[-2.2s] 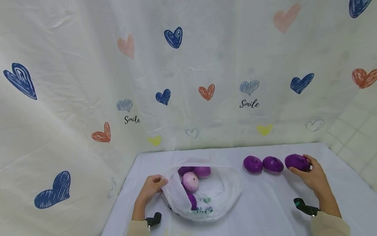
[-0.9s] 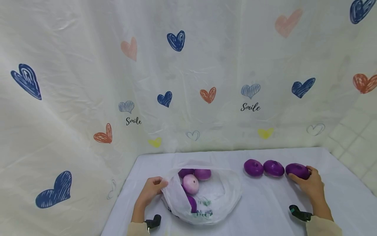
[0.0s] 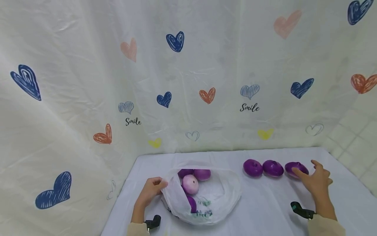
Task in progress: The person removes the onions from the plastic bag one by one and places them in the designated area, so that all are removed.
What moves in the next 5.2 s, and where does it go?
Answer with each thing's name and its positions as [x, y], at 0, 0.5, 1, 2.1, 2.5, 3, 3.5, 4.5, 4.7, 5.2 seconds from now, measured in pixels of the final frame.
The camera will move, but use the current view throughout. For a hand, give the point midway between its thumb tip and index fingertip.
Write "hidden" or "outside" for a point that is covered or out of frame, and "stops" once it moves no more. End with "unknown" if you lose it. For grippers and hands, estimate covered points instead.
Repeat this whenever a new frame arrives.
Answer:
purple onion: [191, 203] [191, 203] [191, 203] [191, 203] [191, 203] [192, 201] [201, 191] [232, 178] [236, 176] [250, 170]
right hand: [311, 164] [287, 150] [224, 170] [194, 201] [192, 207] [193, 203] [206, 190] [238, 178] [242, 176] [256, 170]

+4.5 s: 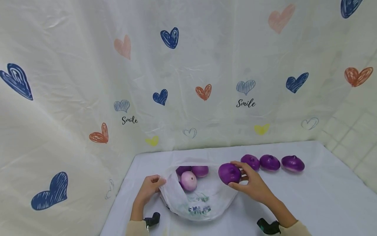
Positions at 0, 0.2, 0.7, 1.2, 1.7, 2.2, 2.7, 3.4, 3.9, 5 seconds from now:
purple onion: [230, 174] [234, 171] [247, 166] [256, 167] [256, 173] [256, 175] stops
right hand: [235, 173] [240, 171] [253, 165] [261, 167] [262, 172] [261, 175] [262, 176] [262, 175] [263, 172] [206, 188]

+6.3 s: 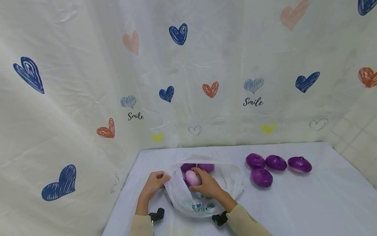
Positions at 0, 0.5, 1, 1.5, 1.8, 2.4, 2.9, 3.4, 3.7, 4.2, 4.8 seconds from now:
pale pink onion: [193, 178] [194, 179] [199, 178] [206, 179] [212, 179] [227, 177] [241, 175] [257, 173] [266, 171] [276, 169] [281, 171]
right hand: [196, 180] [197, 181] [202, 179] [209, 179] [216, 180] [231, 177] [245, 175] [262, 173] [272, 171] [283, 168] [288, 170]

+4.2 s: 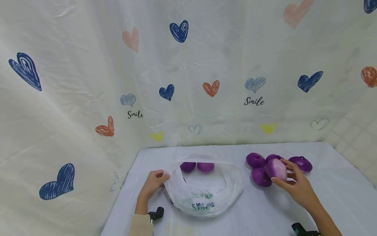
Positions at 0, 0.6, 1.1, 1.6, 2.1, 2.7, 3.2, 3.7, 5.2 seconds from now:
pale pink onion: [276, 170] [282, 171] [285, 175] [285, 178] [284, 178] stops
right hand: [283, 169] [289, 170] [292, 173] [291, 175] [290, 176] [289, 176] [290, 175] [284, 170] [191, 184]

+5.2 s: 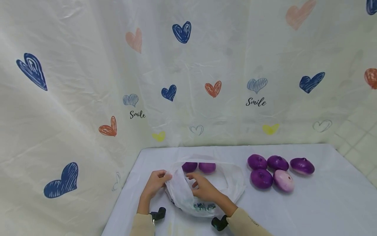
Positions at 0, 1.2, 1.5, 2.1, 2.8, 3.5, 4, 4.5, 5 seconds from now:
purple onion: hidden [189, 181] [193, 180] [204, 175] [228, 179] [250, 170] [267, 163] [282, 163] [292, 165]
right hand: [193, 184] [193, 184] [198, 182] [210, 176] [235, 180] [259, 170] [276, 164] [291, 164] [303, 165]

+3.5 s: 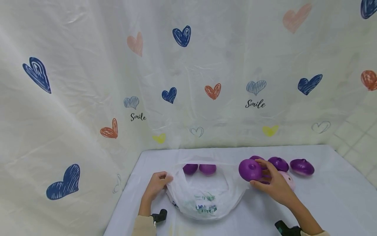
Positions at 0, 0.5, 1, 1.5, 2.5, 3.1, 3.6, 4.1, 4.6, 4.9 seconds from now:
purple onion: [250, 170] [267, 164] [281, 164] [292, 166] [301, 173] [303, 177] stops
right hand: [259, 171] [276, 165] [291, 165] [303, 166] [313, 173] [314, 176] [314, 178] [314, 178] [314, 172] [307, 163]

